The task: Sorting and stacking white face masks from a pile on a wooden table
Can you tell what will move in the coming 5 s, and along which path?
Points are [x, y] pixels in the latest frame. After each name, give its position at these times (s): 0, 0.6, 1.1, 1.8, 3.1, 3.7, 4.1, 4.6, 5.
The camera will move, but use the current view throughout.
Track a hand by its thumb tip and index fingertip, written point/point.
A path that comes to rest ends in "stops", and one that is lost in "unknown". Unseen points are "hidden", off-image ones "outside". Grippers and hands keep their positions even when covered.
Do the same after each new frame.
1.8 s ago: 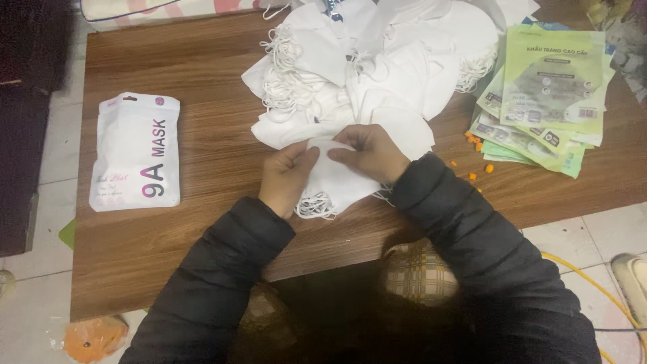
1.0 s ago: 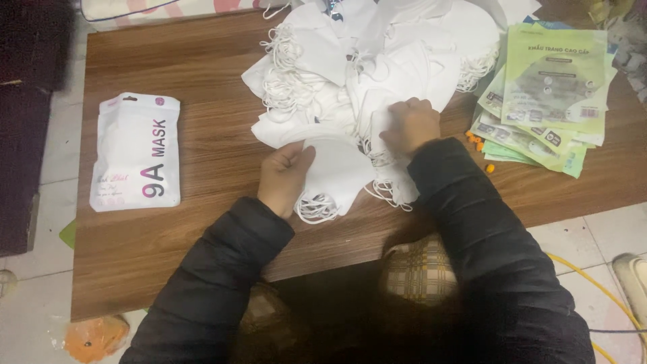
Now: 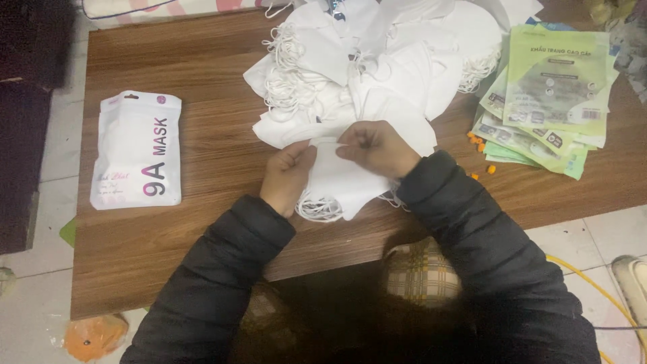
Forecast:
white folded face mask: hidden hidden hidden hidden hidden hidden [395, 121] [387, 121] [347, 185]
left hand: [316, 147]/[323, 142] [320, 149]/[321, 143] [324, 151]/[324, 146] [320, 151]/[321, 145] [317, 159]/[312, 127] [323, 170]/[334, 160] [322, 173]/[332, 164] [323, 170]/[332, 163] [337, 155]/[334, 160]
right hand: [337, 152]/[336, 149] [358, 126]/[357, 120] [390, 135]/[404, 99] [407, 92]/[410, 88] [381, 129]/[394, 99] [386, 136]/[406, 97] [395, 133]/[410, 94] [402, 104]/[407, 98] [340, 170]/[342, 162]

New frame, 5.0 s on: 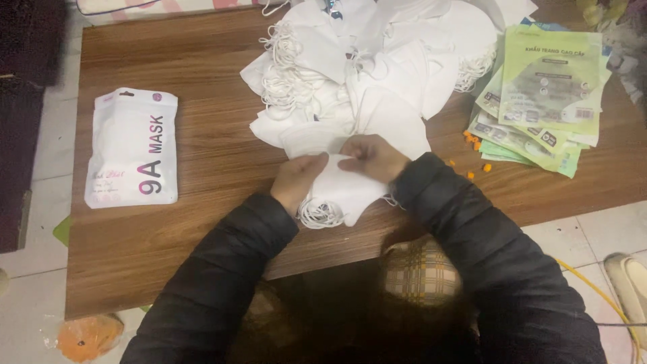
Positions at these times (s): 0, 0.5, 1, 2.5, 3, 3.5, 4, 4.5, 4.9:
small stack of white face masks: [334, 189] [333, 181] [329, 178] [330, 175] [338, 177] stops
small orange piece: [487, 168] [487, 168] [487, 168] [487, 168] hidden hidden hidden hidden [436, 136]
white folded face mask: hidden [391, 122] [387, 125] [333, 168] hidden hidden hidden hidden hidden
left hand: [334, 155]/[331, 160] [308, 145]/[311, 145] [296, 137]/[304, 136] [304, 138]/[315, 136] [322, 150]/[325, 143] [322, 149]/[326, 143] [322, 151]/[324, 143] [321, 154]/[329, 143] [317, 155]/[324, 144]
right hand: [337, 170]/[339, 162] [387, 127]/[406, 92] [404, 110]/[405, 104] [338, 142]/[339, 124] [388, 130]/[388, 123] [469, 162]/[471, 147] [479, 158]/[481, 152] [488, 171]/[483, 162] [432, 143]/[432, 129]

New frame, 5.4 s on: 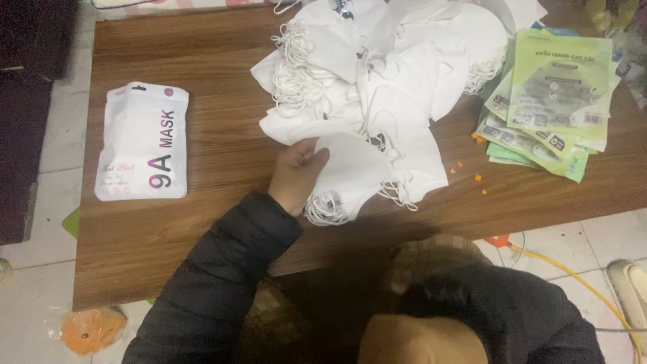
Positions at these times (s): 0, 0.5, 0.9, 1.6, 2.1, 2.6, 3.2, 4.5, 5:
small stack of white face masks: [346, 175] [323, 169] [269, 154] [284, 177] [333, 183] [337, 185] [335, 185] [263, 144] [284, 153]
thick fanned stack of white face masks: hidden hidden hidden [330, 124] [330, 124] [330, 124] [330, 124] [325, 158] [405, 103]
white folded face mask: hidden hidden [317, 90] [331, 94] [335, 176] hidden hidden hidden hidden
left hand: [330, 148]/[330, 139] [310, 138]/[311, 128] [237, 135]/[236, 126] [255, 158]/[254, 153] [316, 161]/[318, 156] [318, 161]/[322, 158] [316, 161]/[319, 158] [229, 130]/[230, 128] [252, 136]/[252, 133]
right hand: [363, 289]/[336, 268] [346, 181]/[335, 143] [310, 99]/[315, 56] [339, 77]/[338, 69] [333, 160]/[337, 151] [445, 198]/[448, 196] [435, 154]/[436, 149] [322, 180]/[321, 131] [400, 139]/[421, 80]

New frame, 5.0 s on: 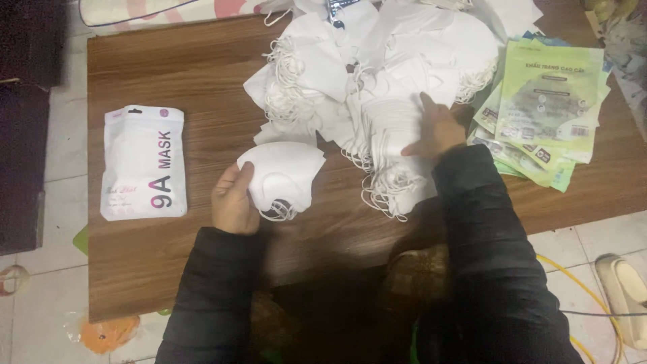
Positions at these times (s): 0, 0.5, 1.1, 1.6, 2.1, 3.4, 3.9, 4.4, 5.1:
small stack of white face masks: [283, 176] [242, 163] [211, 161] [220, 163] [300, 169] [289, 168] [306, 175] [310, 175] [315, 179]
thick fanned stack of white face masks: [396, 147] [391, 152] [391, 162] stops
white folded face mask: [286, 131] [286, 131] [266, 144] [287, 172] [388, 117] [329, 160] [298, 169] [300, 169] hidden
left hand: [251, 163]/[251, 157] [214, 150]/[210, 143] [176, 157]/[173, 151] [184, 157]/[182, 150] [275, 151]/[276, 146] [272, 153]/[271, 144] [279, 154]/[279, 145] [284, 156]/[286, 148] [297, 171]/[300, 154]
right hand: [396, 152]/[417, 93] [383, 157]/[382, 131] [286, 155]/[288, 150] [320, 164]/[306, 139] [400, 110]/[400, 86] [368, 137]/[335, 134] [325, 150]/[324, 150] [324, 141]/[327, 146] [334, 128]/[334, 125]

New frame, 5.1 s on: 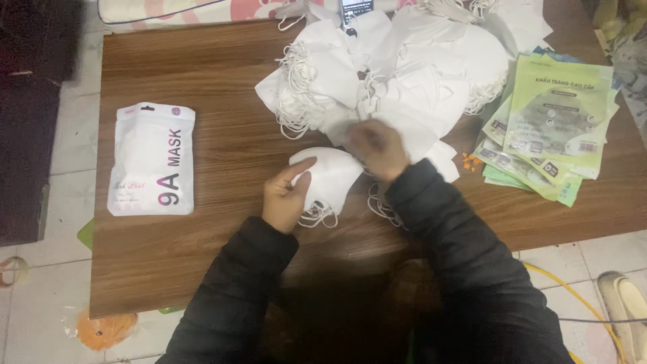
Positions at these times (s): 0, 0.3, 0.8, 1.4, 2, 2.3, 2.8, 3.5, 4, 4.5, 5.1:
white folded face mask: hidden [395, 132] [396, 131] [395, 137] [393, 130] [398, 125] [409, 137] [401, 134] [344, 184] hidden hidden
left hand: [308, 174]/[312, 157] [305, 172]/[307, 156] [303, 172]/[306, 156] [304, 173]/[306, 157] [303, 173]/[305, 157] [303, 173]/[304, 157] [303, 173]/[304, 157] [303, 172]/[305, 158] [310, 166]/[313, 160] [308, 167]/[310, 166] [300, 160]/[309, 163]
right hand: [348, 133]/[348, 131] [396, 132]/[406, 112] [396, 135]/[409, 116] [417, 121]/[410, 113] [393, 129]/[400, 112] [422, 113]/[408, 110] [440, 107]/[438, 103] [414, 121]/[416, 111] [337, 161]/[338, 149] [372, 128]/[380, 114] [399, 135]/[412, 104]

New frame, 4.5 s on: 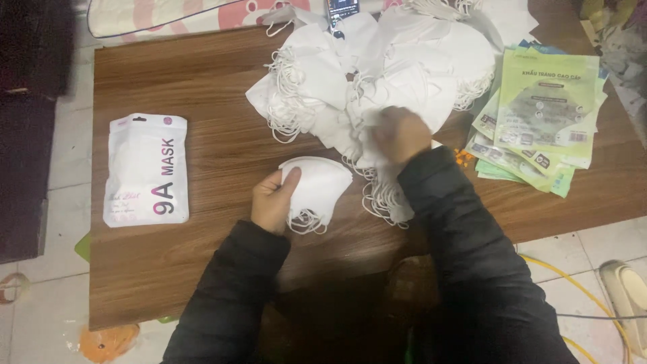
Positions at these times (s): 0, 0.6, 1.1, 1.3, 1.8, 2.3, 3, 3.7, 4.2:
small stack of white face masks: [316, 190] [316, 188] [308, 189] [308, 191] [326, 195] [327, 198] [322, 194] [314, 194] [324, 199]
white folded face mask: hidden [390, 135] [367, 141] [344, 177] [331, 191] [332, 194] hidden hidden hidden
white folded face mask: hidden hidden hidden hidden [382, 132] [382, 132] [383, 136] [339, 187] [328, 194]
left hand: [299, 170]/[301, 170] [290, 164]/[300, 166] [286, 165]/[293, 168] [291, 164]/[300, 167] [301, 169]/[316, 173] [310, 173]/[321, 179] [303, 169]/[313, 169] [298, 170]/[308, 173] [311, 174]/[319, 179]
right hand: [361, 129]/[369, 115] [389, 134]/[400, 104] [368, 121]/[371, 112] [340, 153]/[340, 143] [322, 170]/[327, 166] [319, 176]/[324, 168] [387, 136]/[402, 114] [333, 168]/[334, 155] [320, 176]/[324, 170]

